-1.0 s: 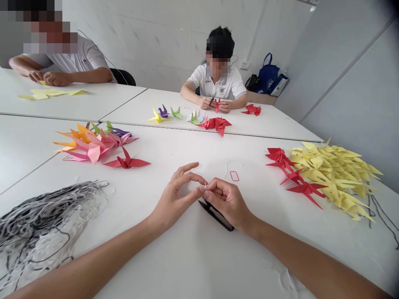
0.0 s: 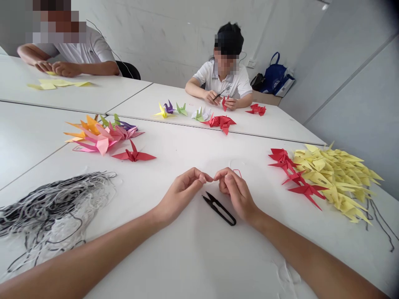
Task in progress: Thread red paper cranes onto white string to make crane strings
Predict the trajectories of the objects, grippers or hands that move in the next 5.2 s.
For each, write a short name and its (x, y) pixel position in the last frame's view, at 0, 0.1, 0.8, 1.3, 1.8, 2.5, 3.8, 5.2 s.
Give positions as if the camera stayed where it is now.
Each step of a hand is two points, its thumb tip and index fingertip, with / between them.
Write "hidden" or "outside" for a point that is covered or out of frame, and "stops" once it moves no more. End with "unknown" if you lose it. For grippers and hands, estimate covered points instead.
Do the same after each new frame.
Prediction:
black thread snips: (219, 208) (219, 208) (219, 202) (223, 191) stops
left hand: (205, 176)/(206, 184) (203, 175)/(202, 183) (201, 175)/(199, 181) (204, 178)/(202, 186) (207, 185)/(207, 194) (209, 188)/(209, 196) stops
right hand: (228, 174)/(215, 182) (229, 173)/(217, 177) (216, 206)/(221, 201) (225, 194)/(226, 192) (222, 192)/(219, 197) (219, 196)/(220, 201) stops

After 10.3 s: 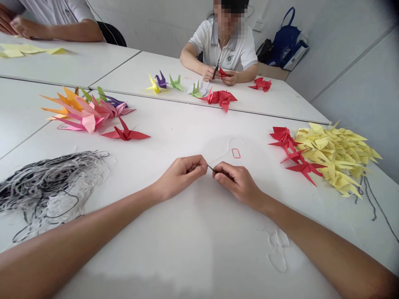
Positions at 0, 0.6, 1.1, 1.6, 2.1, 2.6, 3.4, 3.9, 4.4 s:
black thread snips: (217, 172) (217, 169) (219, 168) (217, 168) (215, 171) (215, 171) (217, 166) (237, 170) (253, 190)
white string: (209, 164) (208, 164) (209, 167) (209, 169) (209, 166) (208, 166) (207, 166) (207, 171) (212, 179)
left hand: (206, 168)/(203, 177) (205, 167)/(203, 176) (209, 172)/(208, 174) (211, 170)/(210, 175) (211, 169)/(209, 174) (211, 169)/(208, 175) (205, 163)/(204, 167) (205, 172)/(205, 176) (209, 182)/(209, 186)
right hand: (215, 175)/(217, 180) (216, 173)/(217, 178) (215, 175)/(218, 176) (216, 175)/(217, 177) (214, 176)/(216, 179) (214, 175)/(215, 179) (217, 170)/(215, 172) (237, 173)/(235, 174) (243, 185)/(241, 180)

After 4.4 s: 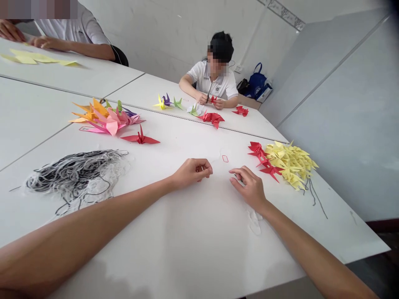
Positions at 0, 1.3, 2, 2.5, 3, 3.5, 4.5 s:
black thread snips: (239, 179) (246, 171) (246, 171) (246, 171) (246, 171) (246, 171) (223, 174)
white string: (212, 170) (215, 170) (215, 173) (213, 172) (215, 172) (212, 162) (213, 171)
right hand: (232, 177)/(230, 174) (225, 168)/(225, 173) (218, 173)/(220, 177) (218, 172)/(217, 171) (221, 170)/(220, 173) (244, 155)/(239, 155) (223, 174)/(220, 181)

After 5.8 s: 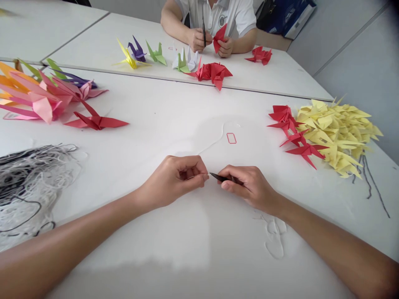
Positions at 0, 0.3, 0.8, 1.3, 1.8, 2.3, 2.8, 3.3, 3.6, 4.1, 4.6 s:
black thread snips: (222, 179) (222, 178) (223, 177) (227, 173) (222, 178) (221, 179) (221, 178) (227, 167) (244, 146) (263, 145) hidden
white string: (206, 175) (207, 175) (207, 175) (207, 174) (207, 175) (207, 175) (207, 175) (207, 175) (207, 175) (204, 163) (197, 167)
left hand: (205, 179)/(203, 184) (205, 179)/(203, 184) (205, 179)/(204, 184) (204, 178)/(204, 183) (204, 177)/(205, 183) (204, 178)/(205, 184) (204, 178)/(206, 183) (205, 179)/(205, 184) (206, 180)/(206, 184) (208, 180)/(204, 184) (196, 175)/(197, 180)
right hand: (220, 183)/(224, 187) (221, 183)/(223, 186) (222, 181)/(223, 186) (226, 178)/(223, 179) (220, 184)/(222, 186) (221, 183)/(223, 187) (221, 183)/(222, 186) (226, 172)/(222, 170) (242, 149)/(242, 149) (258, 144)/(257, 135) (251, 148)/(242, 144)

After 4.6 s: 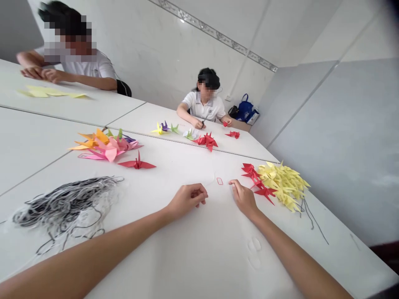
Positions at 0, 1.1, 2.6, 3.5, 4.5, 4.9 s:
white string: (207, 191) (204, 183) (206, 194) (207, 190) stops
bunch of red paper cranes: (206, 141) (205, 142) (188, 165) stops
left hand: (207, 195)/(206, 200) (200, 197)/(204, 200) (201, 198)/(205, 202) (205, 188)/(202, 193) (206, 193)/(205, 200) (204, 191)/(204, 196)
right hand: (235, 186)/(229, 185) (209, 137)/(210, 134) (220, 170)/(211, 165) (213, 182)/(207, 186) (209, 194)/(209, 196) (212, 192)/(211, 194)

